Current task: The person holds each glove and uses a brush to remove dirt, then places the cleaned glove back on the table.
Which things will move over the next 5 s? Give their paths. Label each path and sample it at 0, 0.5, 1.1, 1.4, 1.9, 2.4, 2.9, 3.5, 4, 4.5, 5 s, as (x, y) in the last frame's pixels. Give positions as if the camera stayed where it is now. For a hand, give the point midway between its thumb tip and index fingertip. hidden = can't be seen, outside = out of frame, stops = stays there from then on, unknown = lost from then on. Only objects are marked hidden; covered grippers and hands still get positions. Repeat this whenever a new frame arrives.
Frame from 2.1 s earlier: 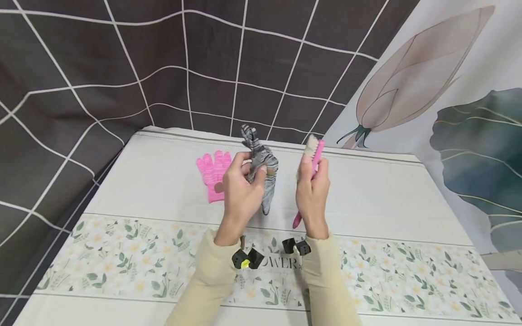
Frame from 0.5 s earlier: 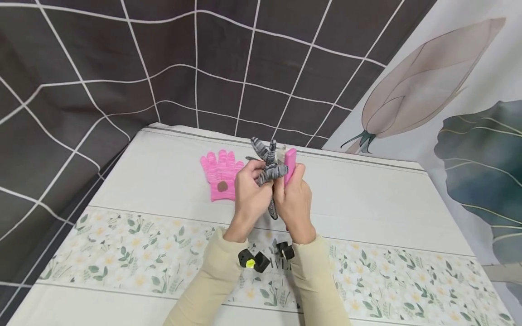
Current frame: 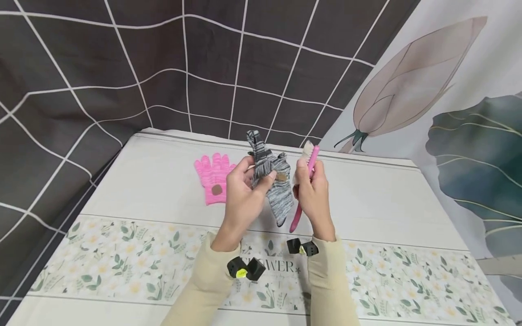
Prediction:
gray striped knit glove: (272, 174) (265, 170) (265, 170) (265, 164) (269, 168) (270, 172) (258, 163) (264, 168) (258, 169) (247, 168) (259, 166)
pink scrub brush: (308, 176) (308, 174) (304, 175) (304, 176) (292, 179) (293, 180) (310, 176) (288, 180) (280, 178) (277, 178) (284, 177)
left hand: (273, 166) (270, 163) (273, 166) (264, 158) (262, 160) (274, 167) (249, 166) (258, 166) (259, 175) (236, 168) (257, 176)
right hand: (305, 166) (302, 164) (298, 166) (299, 167) (288, 166) (289, 165) (306, 163) (283, 168) (274, 167) (276, 171) (284, 166)

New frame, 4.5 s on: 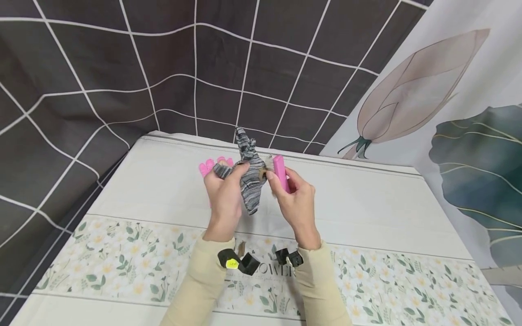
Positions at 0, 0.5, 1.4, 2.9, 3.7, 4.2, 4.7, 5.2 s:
gray striped knit glove: (252, 171) (266, 170) (252, 170) (260, 172) (244, 170) (253, 168) (257, 169) (253, 169)
pink scrub brush: (282, 182) (290, 180) (288, 182) (291, 184) (267, 200) (277, 189) (272, 202) (280, 211)
left hand: (242, 171) (263, 179) (243, 169) (260, 167) (244, 163) (253, 166) (254, 165) (249, 163)
right hand: (281, 175) (290, 170) (289, 173) (288, 173) (261, 203) (273, 185) (267, 208) (274, 217)

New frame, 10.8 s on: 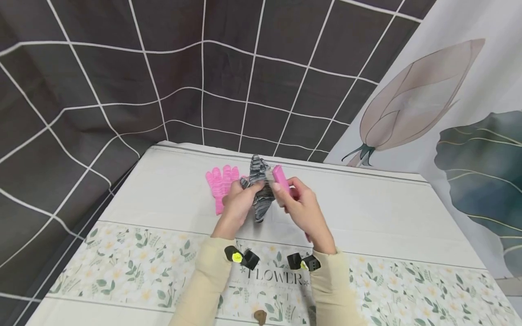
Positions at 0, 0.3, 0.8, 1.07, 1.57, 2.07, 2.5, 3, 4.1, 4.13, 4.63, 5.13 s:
gray striped knit glove: (261, 183) (262, 182) (270, 185) (272, 184) (279, 185) (271, 186) (244, 178) (263, 178) (251, 176) (249, 176) (250, 178) (248, 174)
pink scrub brush: (285, 187) (280, 188) (292, 187) (303, 185) (299, 185) (297, 181) (265, 193) hidden (269, 191) (266, 193) (278, 192) (261, 197)
right hand: (282, 191) (276, 187) (291, 185) (300, 181) (298, 181) (295, 180) (263, 197) unknown

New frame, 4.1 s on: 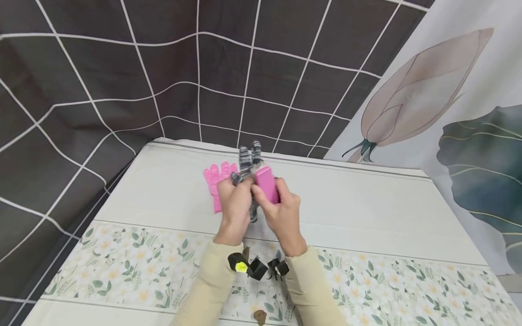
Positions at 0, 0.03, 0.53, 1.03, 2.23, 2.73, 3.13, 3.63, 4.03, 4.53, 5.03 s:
gray striped knit glove: (249, 174) (245, 175) (256, 179) (255, 175) (258, 182) (262, 198) (265, 195) (263, 194) (266, 209) stops
pink knit glove: (214, 183) (214, 183) (214, 183) (214, 183) (214, 183) (214, 183) (214, 183) (214, 183) (214, 183) (235, 198) (236, 199)
pink scrub brush: (268, 189) (265, 191) (277, 191) (260, 196) (290, 191) (295, 191) (297, 193) (296, 193) (293, 194) (293, 193) (288, 196)
left hand: (255, 174) (250, 172) (249, 168) (240, 167) (257, 176) (261, 184) (258, 180) (251, 184) (231, 178) (222, 186) (225, 175)
right hand: (266, 192) (263, 194) (271, 192) (259, 199) (295, 182) (300, 181) (302, 182) (298, 184) (296, 184) (296, 185) (290, 186)

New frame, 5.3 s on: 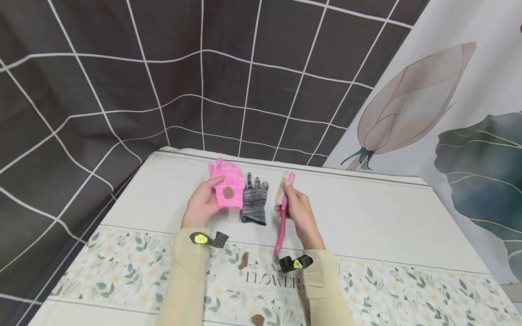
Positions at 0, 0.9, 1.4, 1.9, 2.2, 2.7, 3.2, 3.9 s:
pink knit glove: (228, 184) (259, 182) (261, 187) (246, 181) (250, 187) (252, 189) (241, 182) (248, 180)
pink scrub brush: (285, 202) (291, 188) (279, 187) (269, 189) (281, 188) (276, 188) (267, 196) (278, 190)
left hand: (228, 174) (265, 174) (271, 173) (243, 164) (259, 170) (262, 170) (241, 163) (250, 158)
right hand: (287, 193) (290, 178) (281, 189) (273, 194) (284, 188) (277, 191) (266, 201) (277, 190)

